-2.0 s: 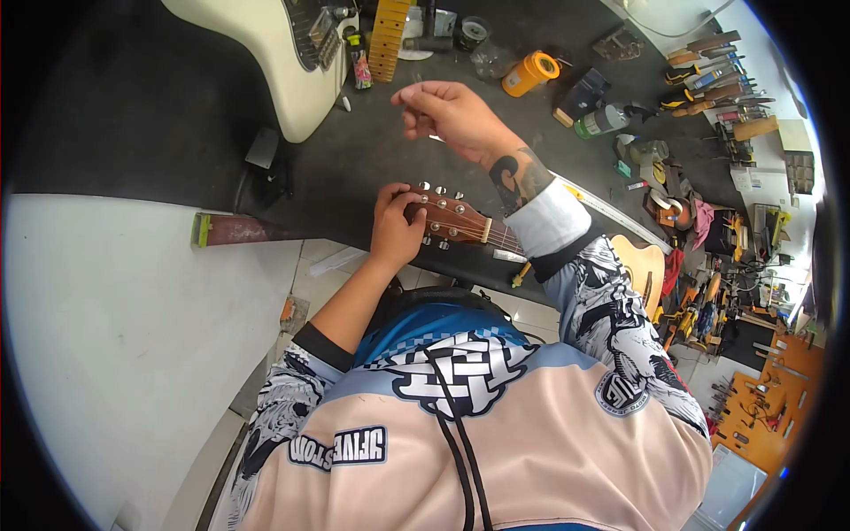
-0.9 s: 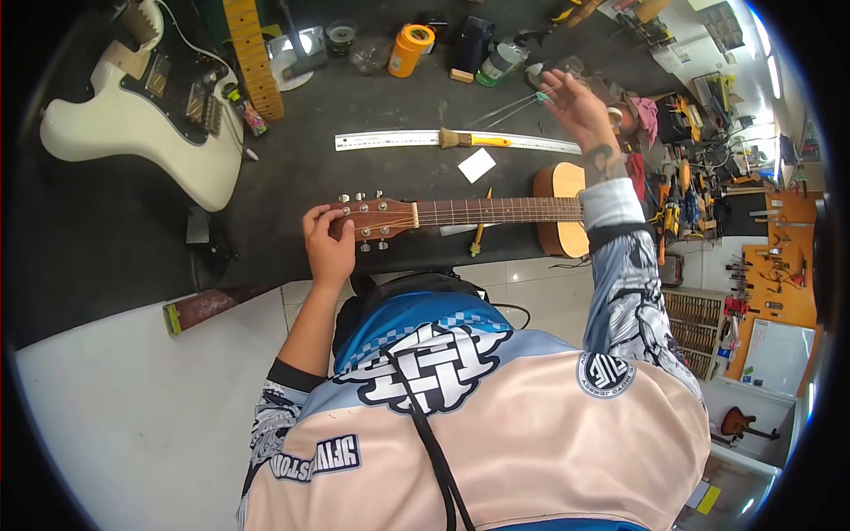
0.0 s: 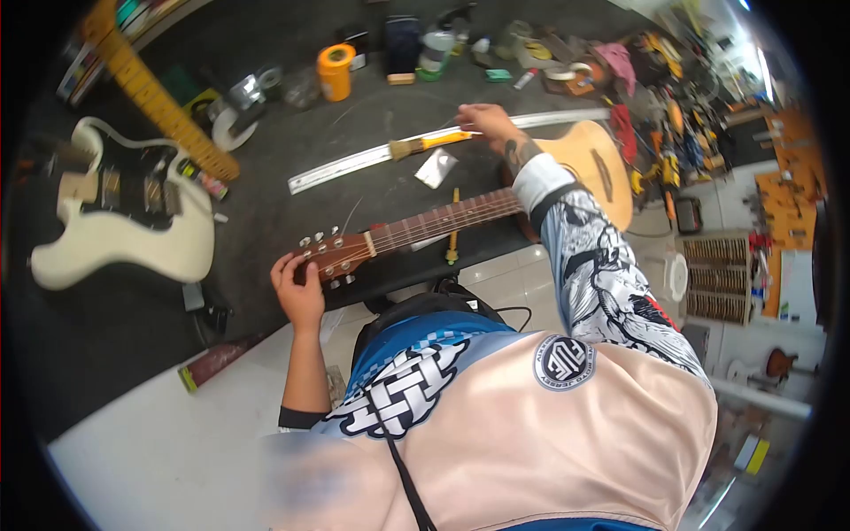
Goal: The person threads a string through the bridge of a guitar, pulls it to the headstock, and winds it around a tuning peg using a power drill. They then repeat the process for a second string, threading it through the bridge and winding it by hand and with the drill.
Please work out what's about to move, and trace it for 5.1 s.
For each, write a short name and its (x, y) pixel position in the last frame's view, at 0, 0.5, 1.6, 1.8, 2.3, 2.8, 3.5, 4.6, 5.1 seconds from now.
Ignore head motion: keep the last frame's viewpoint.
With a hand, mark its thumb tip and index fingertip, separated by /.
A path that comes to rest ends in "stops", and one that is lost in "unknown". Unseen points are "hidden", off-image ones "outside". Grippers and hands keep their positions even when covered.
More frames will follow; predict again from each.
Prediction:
yellow and black cordless drill: (668, 167) (668, 167) (667, 144) (672, 178) (715, 178) (598, 146) (320, 79) (280, 147) (284, 151)
thin steel guitar string: (405, 139) (422, 115) (422, 115) (422, 115) (422, 115) (422, 115) hidden hidden hidden
left hand: (310, 266)/(302, 259) (297, 265)/(291, 259) (267, 282)/(263, 273) (278, 276)/(273, 267) (293, 270)/(287, 262) (305, 266)/(295, 258) (304, 268)/(289, 259) (304, 269)/(299, 258) (304, 269)/(298, 258)
right hand: (461, 107)/(459, 113) (652, 210)/(658, 215) (635, 174)/(650, 166) (643, 174)/(641, 175) (712, 161)/(713, 161) (617, 126)/(605, 129) (339, 96)/(347, 80) (302, 157)/(302, 134) (307, 157)/(304, 136)

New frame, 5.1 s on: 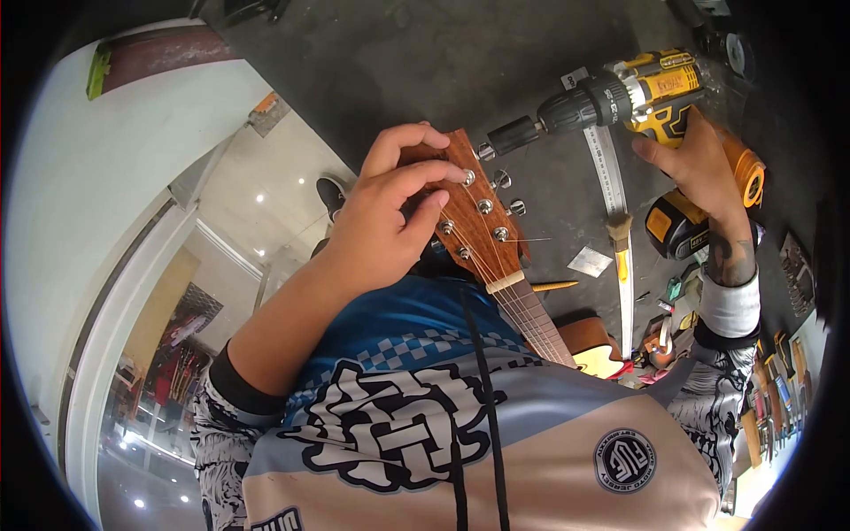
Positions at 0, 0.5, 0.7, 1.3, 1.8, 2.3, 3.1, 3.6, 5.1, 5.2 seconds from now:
left hand: (440, 197)/(460, 183) (439, 200)/(462, 185) (439, 201)/(460, 186) (440, 200)/(463, 185) (438, 198)/(464, 184) (443, 193)/(476, 184) (448, 190)/(475, 182) (449, 189)/(476, 177) (467, 177)/(459, 152) (465, 178)/(457, 152)
right hand: (638, 142)/(661, 115) (629, 144)/(652, 121) (626, 144)/(649, 124) (625, 144)/(647, 131) (628, 144)/(650, 132) (628, 146)/(650, 134) (628, 145)/(652, 134) (631, 149)/(647, 137) (633, 147)/(656, 130) (631, 147)/(657, 127)

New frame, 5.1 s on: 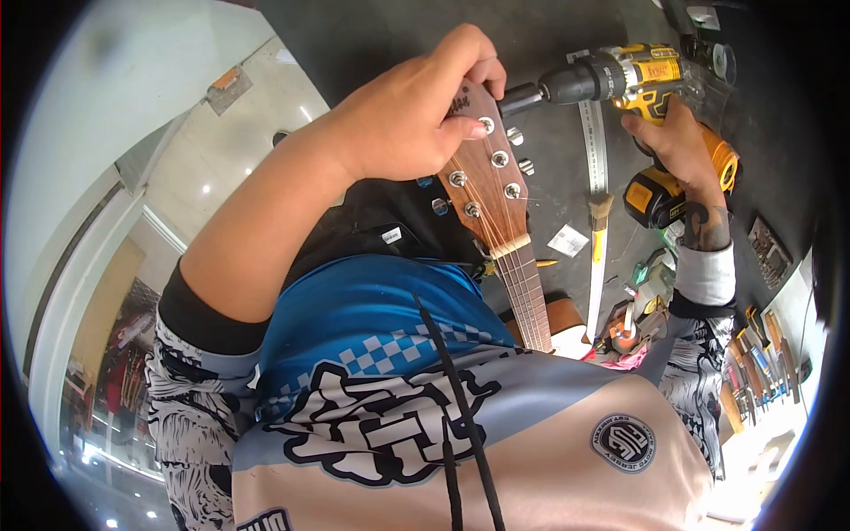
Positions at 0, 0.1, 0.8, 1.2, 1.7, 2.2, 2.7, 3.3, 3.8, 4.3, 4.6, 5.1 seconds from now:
yellow and black cordless drill: (640, 77) (642, 76) (644, 74) (644, 73) (650, 75) (624, 93) (655, 78) (679, 332) (499, 521) (511, 477) (546, 434) (557, 407)
left hand: (469, 120)/(472, 83) (466, 121)/(471, 83) (464, 126)/(476, 111) (465, 127)/(473, 124) (468, 121)/(476, 114) (473, 126)/(482, 115) (463, 131)/(476, 118) (485, 186)/(535, 172) (483, 293)/(513, 293) (482, 301)/(537, 313) (478, 303)/(535, 310) (484, 308)/(536, 309)
right hand: (625, 118)/(643, 108) (624, 118)/(644, 105) (623, 115)/(646, 104) (624, 115)/(643, 105) (630, 113)/(649, 103) (640, 114)/(650, 100) (642, 116)/(657, 95) (720, 270)/(733, 242) (487, 500)/(495, 494) (512, 458)/(509, 458) (554, 414)/(549, 415) (562, 387)/(559, 389)

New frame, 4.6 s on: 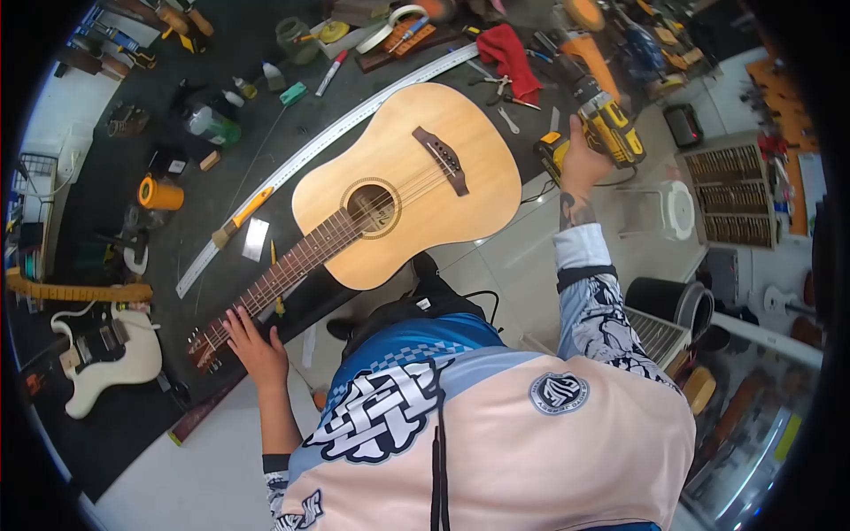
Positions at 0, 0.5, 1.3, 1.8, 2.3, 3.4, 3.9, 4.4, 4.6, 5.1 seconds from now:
yellow and black cordless drill: (604, 130) (576, 107) (576, 113) (574, 104) stops
light wood acoustic guitar: (343, 228) (343, 228) (343, 228) (301, 251) (343, 227) stops
thin steel guitar string: (259, 149) (259, 149) (259, 149) (259, 149) (240, 204) (316, 135) (377, 165) (432, 195) (430, 201) (457, 197)
left hand: (270, 329)/(238, 307) (270, 326)/(238, 306) (191, 368)/(184, 364) (185, 346)/(180, 337) (173, 297)/(176, 291) (235, 147)/(237, 134) (413, 166)/(409, 157) (425, 156)/(423, 156) stops
right hand: (574, 116)/(595, 121) (551, 103)/(567, 103) (553, 146)/(575, 138) (387, 212)/(397, 182) (269, 258)/(262, 230) (470, 160)/(484, 131) (466, 186)/(475, 155) (447, 151)/(441, 140) (445, 148)/(437, 140) (442, 146)/(437, 145)

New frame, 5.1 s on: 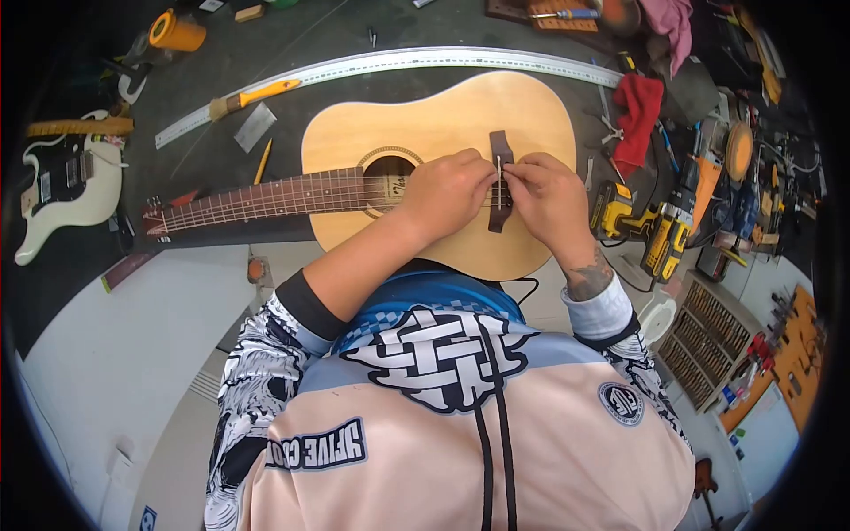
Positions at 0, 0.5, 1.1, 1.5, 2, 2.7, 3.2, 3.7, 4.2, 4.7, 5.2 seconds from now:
thin steel guitar string: (493, 170) (505, 165) (513, 166) (500, 171) (493, 175) (407, 175) (414, 169) (424, 167) stops
black bridge pin: (372, 36) (372, 36) (457, 104) (524, 173) (512, 172) (506, 171) (504, 168) (506, 168) (506, 165) (513, 165) (517, 165)
left hand: (492, 179)/(490, 175) (487, 180)/(486, 177) (485, 180)/(486, 177) (488, 177)/(488, 174) (488, 177)/(488, 174) (483, 177)/(482, 176) (478, 181)/(483, 177) (478, 185)/(483, 176) (475, 185)/(481, 175) stops
right hand: (514, 178)/(510, 170) (424, 45)/(428, 34) (382, 26)/(392, 23) (532, 169)/(539, 160) (519, 186)/(519, 173) (517, 175)/(513, 168) (522, 179)/(510, 168) (518, 175)/(509, 167) (518, 175)/(510, 170) (522, 172)/(527, 161) (515, 172)/(522, 168)

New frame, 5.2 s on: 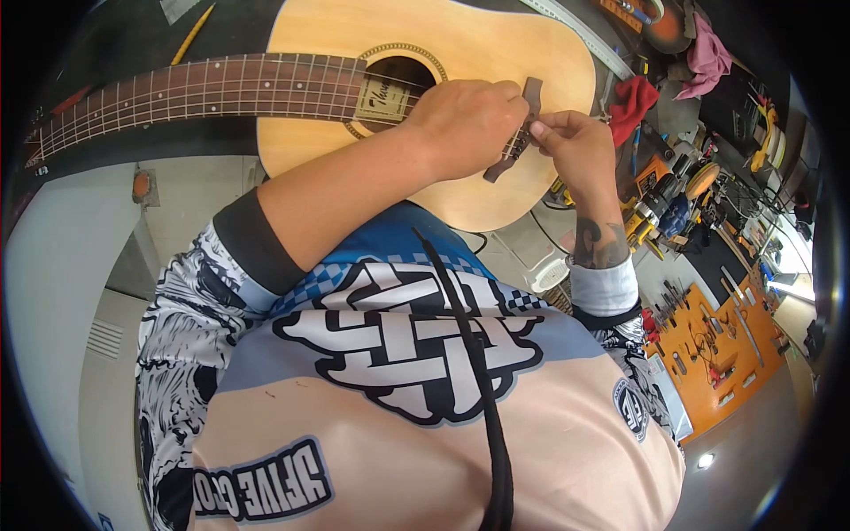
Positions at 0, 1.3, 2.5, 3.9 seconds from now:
thin steel guitar string: (390, 77) (164, 13) hidden hidden
left hand: (490, 126)/(499, 119) (496, 126)/(516, 106) unknown
right hand: (530, 126)/(535, 123) (406, 35)/(421, 5) (54, 120)/(54, 108) (57, 109)/(59, 103)

